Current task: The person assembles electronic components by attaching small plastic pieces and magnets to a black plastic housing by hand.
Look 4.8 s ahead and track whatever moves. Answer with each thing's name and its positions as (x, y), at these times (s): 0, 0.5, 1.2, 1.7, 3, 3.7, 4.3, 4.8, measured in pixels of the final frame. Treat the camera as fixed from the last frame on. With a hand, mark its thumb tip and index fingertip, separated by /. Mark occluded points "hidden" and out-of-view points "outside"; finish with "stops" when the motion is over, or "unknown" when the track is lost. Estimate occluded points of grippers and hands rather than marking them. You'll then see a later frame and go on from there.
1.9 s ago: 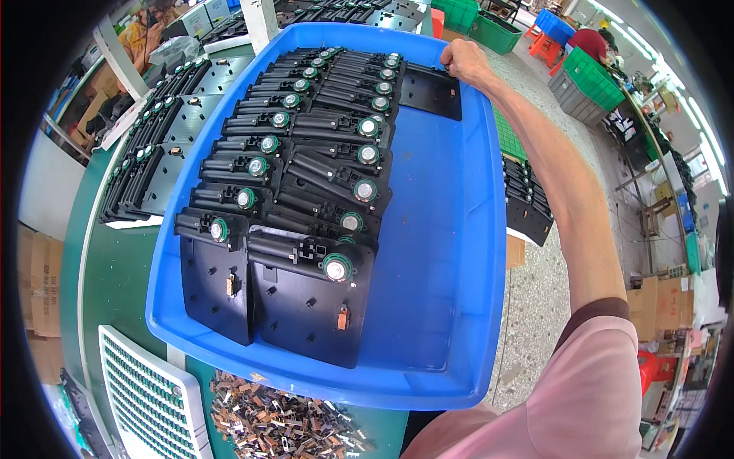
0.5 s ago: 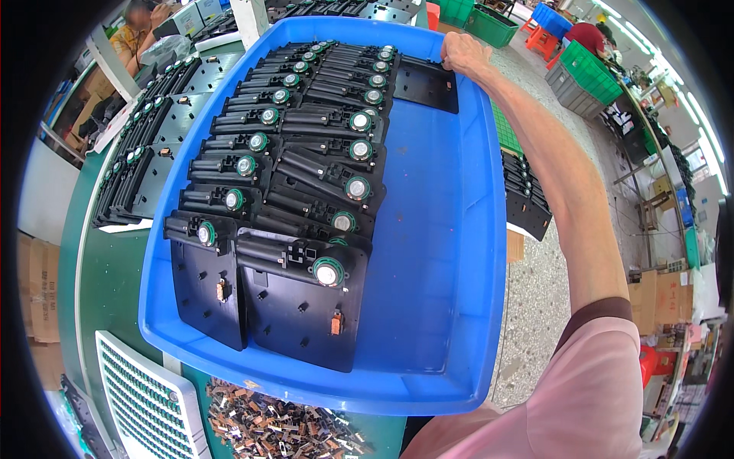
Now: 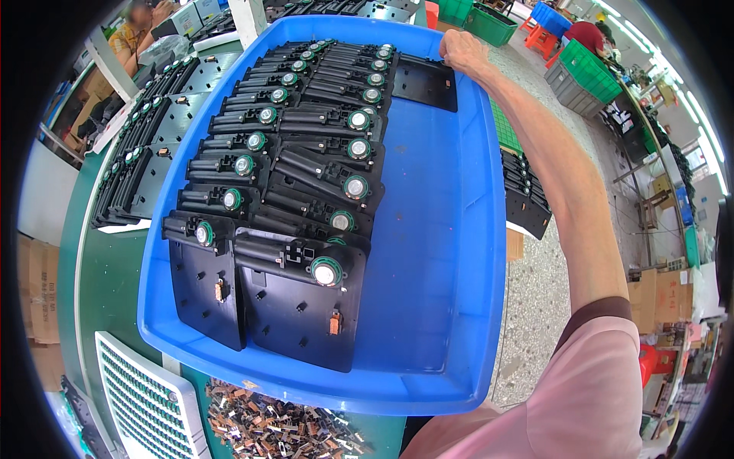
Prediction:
black plastic housing with fitted parts: (427, 83) (427, 81) (429, 83) (433, 84) (427, 84) (425, 75) (421, 100) hidden
right hand: (454, 59)/(447, 53) (453, 50)/(449, 46) (457, 62)/(450, 55) (454, 61)/(455, 53) (429, 81)/(423, 77) (426, 98)/(425, 87) (434, 50)/(437, 47) unknown

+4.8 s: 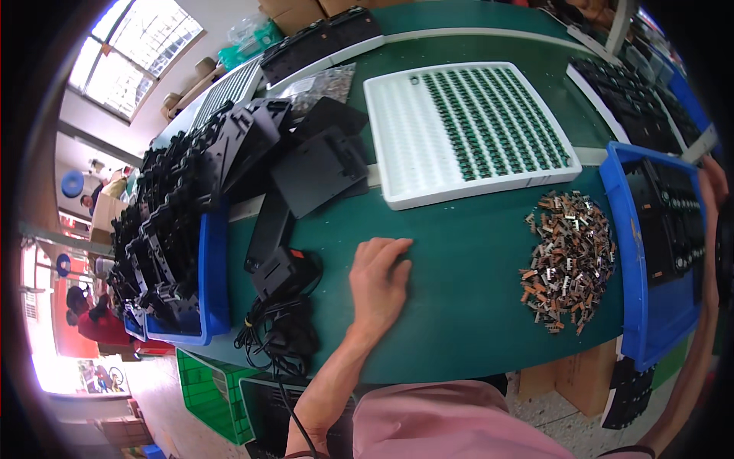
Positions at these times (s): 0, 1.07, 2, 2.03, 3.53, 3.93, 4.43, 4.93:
black plastic housing plate: (319, 172) (298, 167) (424, 295) (422, 295) (434, 293) stops
round green and silver component: (414, 80) (414, 80) (414, 80) (414, 80) (413, 82) (414, 80) (427, 125) (447, 213)
left hand: (401, 266)/(405, 245) (414, 264)/(421, 244) (393, 251)/(377, 220) (394, 252)/(377, 221) (429, 275)/(435, 249) (429, 271)/(434, 246) (431, 272)/(437, 247) (426, 262)/(431, 241)

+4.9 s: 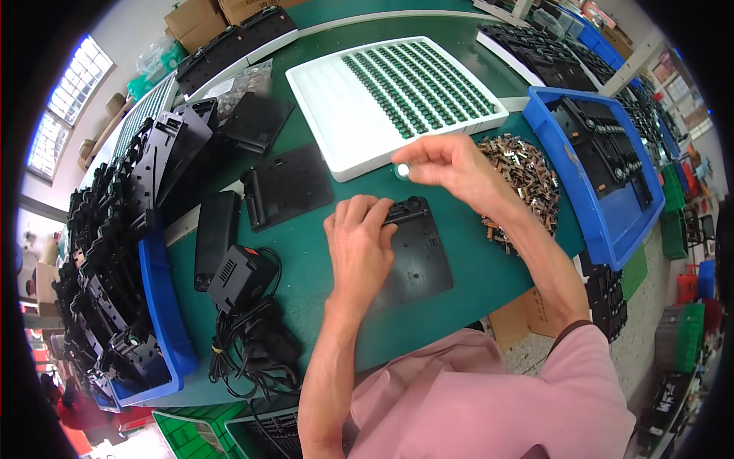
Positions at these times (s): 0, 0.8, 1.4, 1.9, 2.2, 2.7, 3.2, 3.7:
round green and silver component: (403, 171) (414, 204) stops
right hand: (408, 174)/(395, 163) (418, 215)/(416, 202) (421, 213)/(411, 199) (421, 213)/(416, 200) (418, 211)/(416, 202) (418, 212)/(413, 200) (425, 203)/(420, 193) (428, 203)/(421, 193)

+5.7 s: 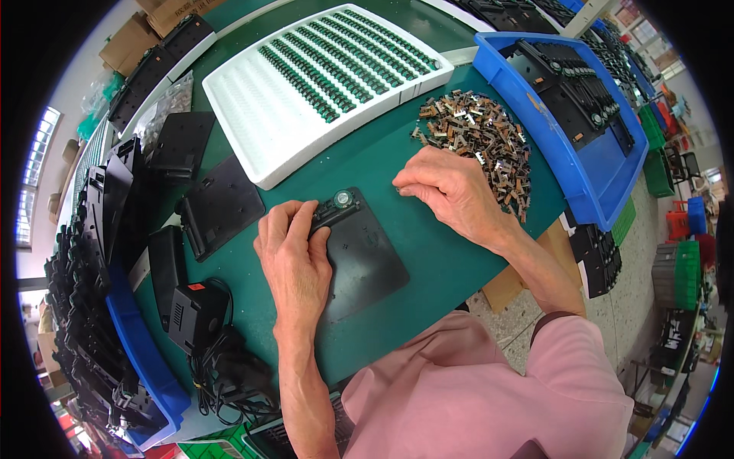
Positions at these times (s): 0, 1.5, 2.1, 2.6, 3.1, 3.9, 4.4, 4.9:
small brown and metal switch piece: (398, 187) (379, 235) (381, 234) (382, 233) (380, 233) stops
right hand: (409, 190)/(402, 182) (385, 242)/(375, 229) (390, 241)/(376, 229) (392, 242)/(379, 227) (390, 242)/(378, 224) stops

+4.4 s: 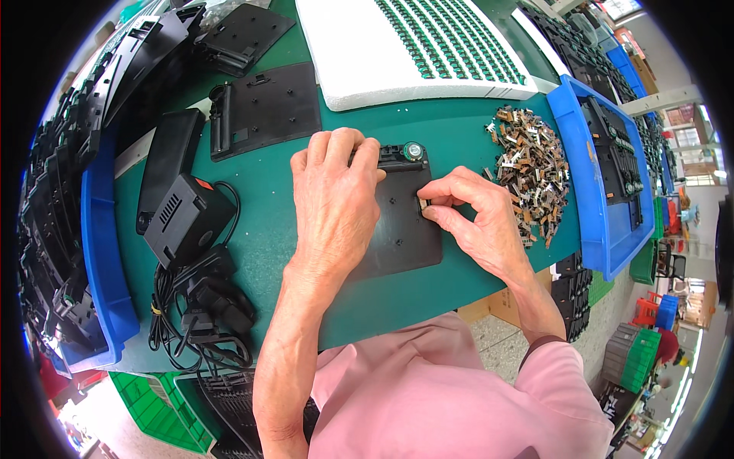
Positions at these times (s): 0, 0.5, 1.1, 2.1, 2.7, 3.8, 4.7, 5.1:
black plastic housing plate: (393, 212) (392, 210) (393, 209) (401, 208) (616, 208) (632, 217) (631, 211) (629, 210)
round green and silver component: (413, 150) (413, 150) (413, 150) (423, 145) (659, 206) hidden hidden hidden
small brown and metal switch piece: (423, 203) (423, 200) (424, 199) (426, 198) (633, 226) (640, 232) hidden hidden
left hand: (372, 174)/(372, 152) (369, 172)/(368, 147) (370, 172)/(369, 148) (369, 170)/(370, 143) (344, 163)/(345, 129) (302, 159)/(294, 135) (289, 169)/(279, 144) (292, 160)/(280, 148)
right hand: (431, 213)/(425, 196) (431, 212)/(427, 194) (432, 215)/(431, 188) (440, 227)/(438, 172) (632, 248)/(631, 221) (642, 233)/(642, 231) (628, 218)/(630, 220) (628, 225)/(629, 222)

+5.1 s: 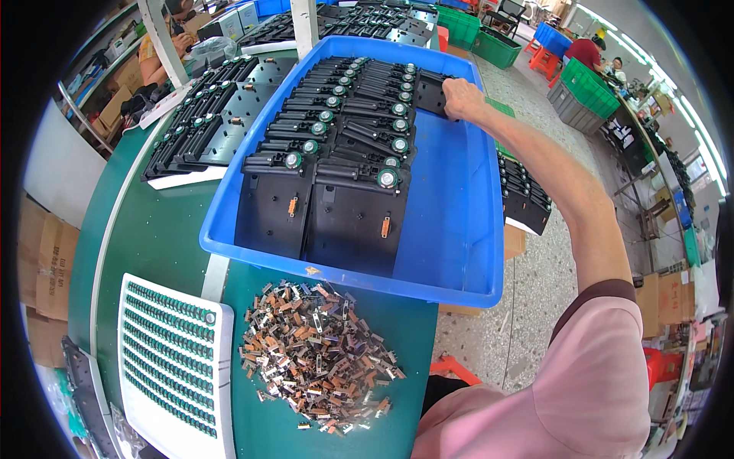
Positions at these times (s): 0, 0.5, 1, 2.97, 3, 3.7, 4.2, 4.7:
right hand: (452, 106)/(449, 101) (445, 104)/(444, 103) (440, 110)/(436, 111) (208, 458)/outside outside outside outside outside/(197, 444)

